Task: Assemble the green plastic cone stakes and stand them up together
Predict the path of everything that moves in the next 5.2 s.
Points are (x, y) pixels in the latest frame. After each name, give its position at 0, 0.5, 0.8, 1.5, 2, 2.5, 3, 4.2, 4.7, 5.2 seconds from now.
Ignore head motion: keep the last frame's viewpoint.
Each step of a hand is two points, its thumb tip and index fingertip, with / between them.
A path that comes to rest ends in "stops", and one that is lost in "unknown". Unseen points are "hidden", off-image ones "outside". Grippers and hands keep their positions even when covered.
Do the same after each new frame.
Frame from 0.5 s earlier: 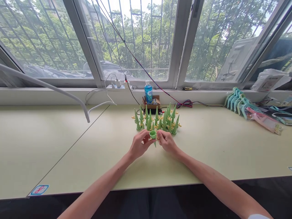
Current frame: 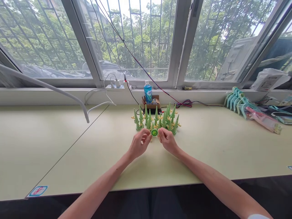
green plastic cone stake with yellow valve: (155, 133) (154, 136) (153, 134) (153, 135) (155, 139) (155, 139) (152, 138) (145, 145) stops
left hand: (152, 135)/(151, 138) (154, 135)/(155, 143) (155, 141)/(157, 136) (153, 132)/(153, 143) (156, 138)/(153, 141) (157, 139)/(154, 139) (154, 137)/(154, 134) (149, 137)/(145, 137) (146, 132)/(143, 138) (147, 131)/(144, 138)
right hand: (159, 130)/(161, 138) (157, 132)/(161, 140) (157, 132)/(161, 140) (158, 132)/(160, 139) (158, 132)/(160, 139) (158, 131)/(160, 140) (156, 132)/(159, 140) (155, 139)/(149, 135) (155, 139)/(151, 139) (153, 141)/(151, 141)

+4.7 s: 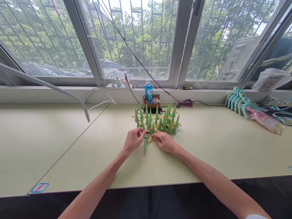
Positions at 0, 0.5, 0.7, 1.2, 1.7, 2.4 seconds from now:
left hand: (147, 131)/(143, 137) (147, 131)/(144, 137) (147, 130)/(144, 137) (153, 139)/(151, 140) (154, 139)/(153, 140) (151, 134)/(151, 138)

